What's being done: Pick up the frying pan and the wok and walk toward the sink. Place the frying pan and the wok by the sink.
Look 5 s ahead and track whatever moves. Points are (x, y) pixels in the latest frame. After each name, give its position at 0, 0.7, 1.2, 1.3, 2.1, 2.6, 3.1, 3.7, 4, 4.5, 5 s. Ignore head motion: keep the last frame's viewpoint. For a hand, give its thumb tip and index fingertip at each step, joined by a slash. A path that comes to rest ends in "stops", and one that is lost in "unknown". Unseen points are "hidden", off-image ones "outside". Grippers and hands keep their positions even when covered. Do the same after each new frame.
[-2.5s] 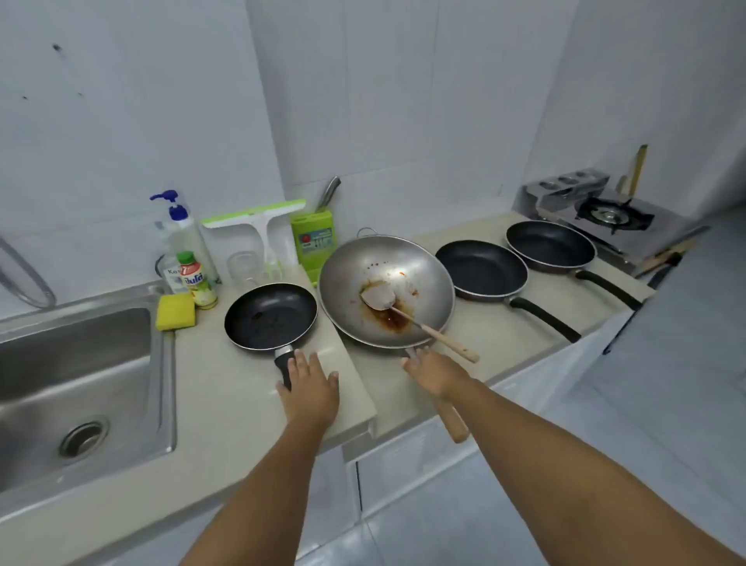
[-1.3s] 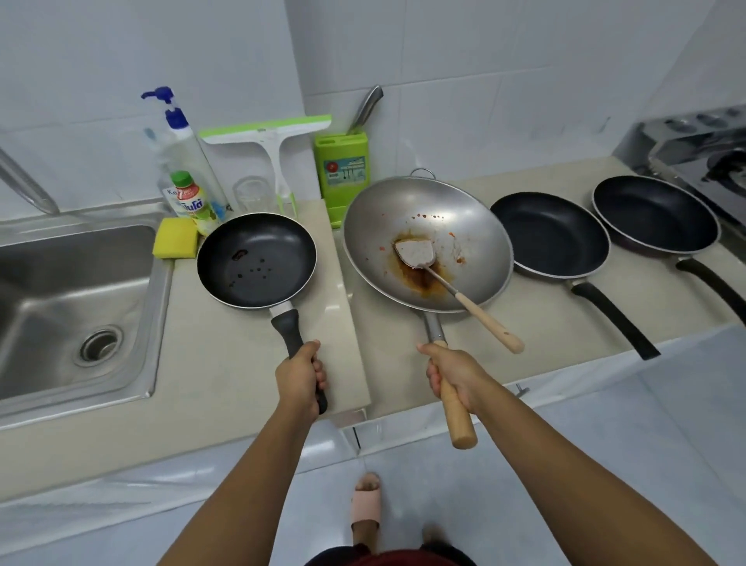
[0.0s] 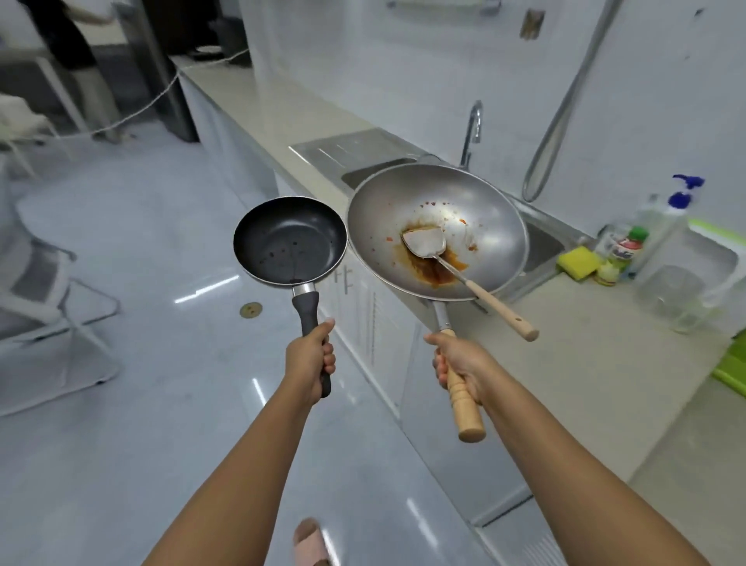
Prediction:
small black frying pan: (290, 242) (166, 187) (201, 139) (205, 134) (225, 99) (260, 93) (281, 98) (285, 99) stops
steel wok with spatula: (437, 232) (293, 176) (298, 130) (299, 125) (301, 106) (319, 100) (328, 109) (323, 115) (332, 120) stops
left hand: (334, 322)/(326, 337) (212, 243)/(204, 257) (235, 186)/(230, 195) (238, 181)/(233, 189) (236, 134)/(228, 138) (264, 123)/(254, 128) (275, 120)/(267, 126) (281, 120)/(271, 125) (282, 123)/(274, 128) (280, 127)/(275, 134) (273, 127)/(279, 129)
right hand: (423, 337)/(434, 352) (289, 243)/(293, 250) (296, 182)/(299, 188) (296, 176)/(299, 182) (278, 139)/(280, 144) (293, 128)/(292, 130) (289, 130)/(285, 135) (283, 133)/(278, 138) (286, 134)/(292, 146) (287, 144)/(300, 146) (286, 139)/(299, 137)

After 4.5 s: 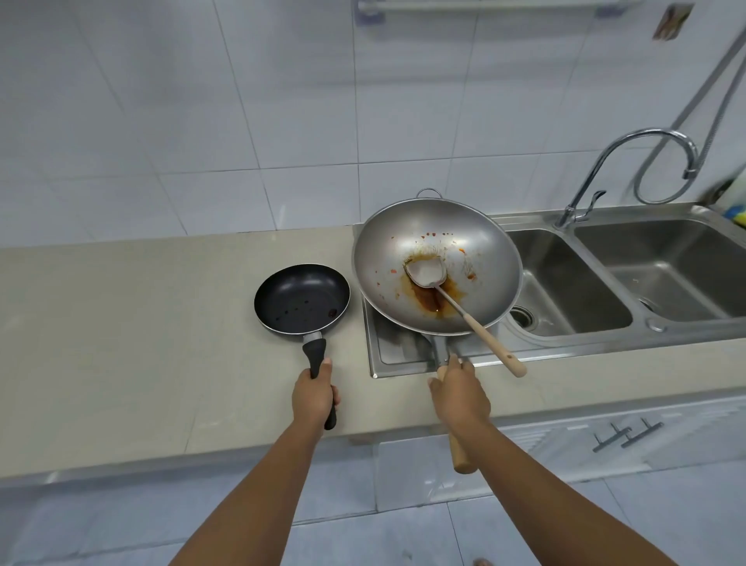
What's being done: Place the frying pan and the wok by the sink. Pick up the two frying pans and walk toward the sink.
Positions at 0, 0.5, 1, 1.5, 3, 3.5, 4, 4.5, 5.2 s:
left hand: (325, 360)/(329, 382) (325, 374)/(318, 365) (456, 305)/(437, 276) (704, 346)/(678, 314) outside outside outside outside outside
right hand: (435, 375)/(455, 354) (440, 368)/(449, 342) (525, 321)/(528, 317) outside outside outside outside outside outside

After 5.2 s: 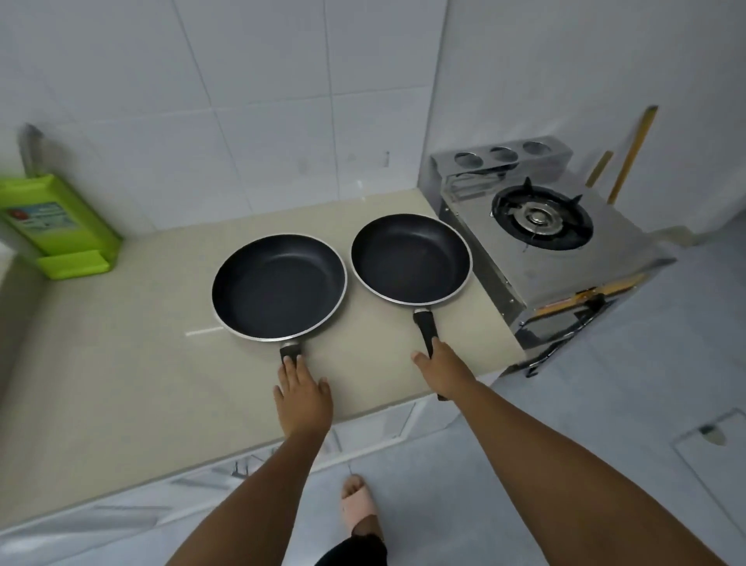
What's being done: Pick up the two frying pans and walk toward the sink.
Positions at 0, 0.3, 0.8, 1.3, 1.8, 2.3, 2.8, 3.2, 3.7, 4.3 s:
large black frying pan: (280, 287) (281, 287) (282, 291) (229, 325) (95, 496) outside hidden hidden hidden hidden
large black frying pan: (411, 259) (413, 260) (413, 258) (392, 258) (261, 301) (1, 492) outside outside outside hidden
left hand: (318, 377)/(294, 356) (302, 373)/(283, 353) (314, 363)/(311, 383) (312, 385)/(321, 411) (248, 540)/outside outside outside unknown
right hand: (414, 350)/(435, 337) (415, 326)/(428, 328) (407, 324)/(420, 341) (413, 325)/(434, 341) (326, 372)/(357, 382) (145, 553)/(198, 541) outside outside outside unknown

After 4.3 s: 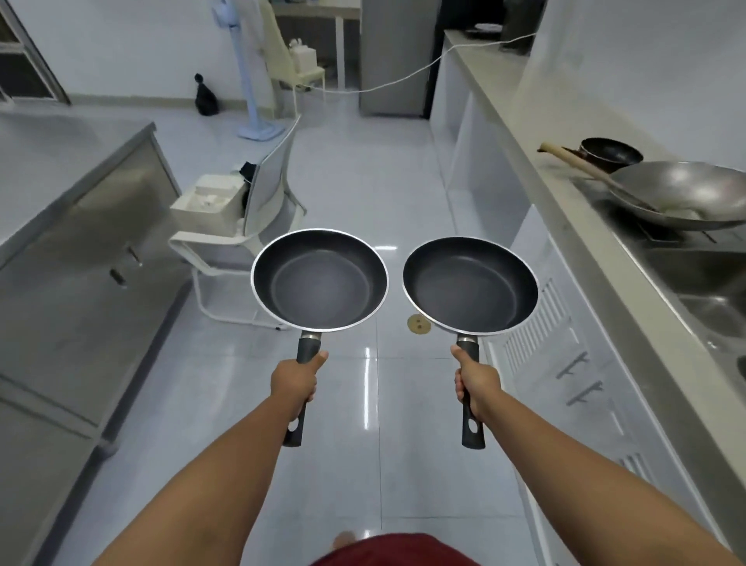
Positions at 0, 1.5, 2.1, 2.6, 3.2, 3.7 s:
large black frying pan: (319, 280) (426, 69) (497, 59) (526, 71) (538, 79) (542, 81)
large black frying pan: (470, 286) (497, 81) (546, 81) (558, 93) (561, 95) (565, 94)
left hand: (326, 354)/(316, 375) (413, 104)/(404, 110) (479, 89)/(469, 93) (504, 95)/(494, 98) (515, 99)/(504, 100) (516, 101)/(505, 102)
right hand: (450, 349)/(457, 374) (473, 114)/(470, 123) (517, 107)/(510, 113) (529, 115)/(517, 115) (531, 115)/(520, 115) (536, 114)/(525, 114)

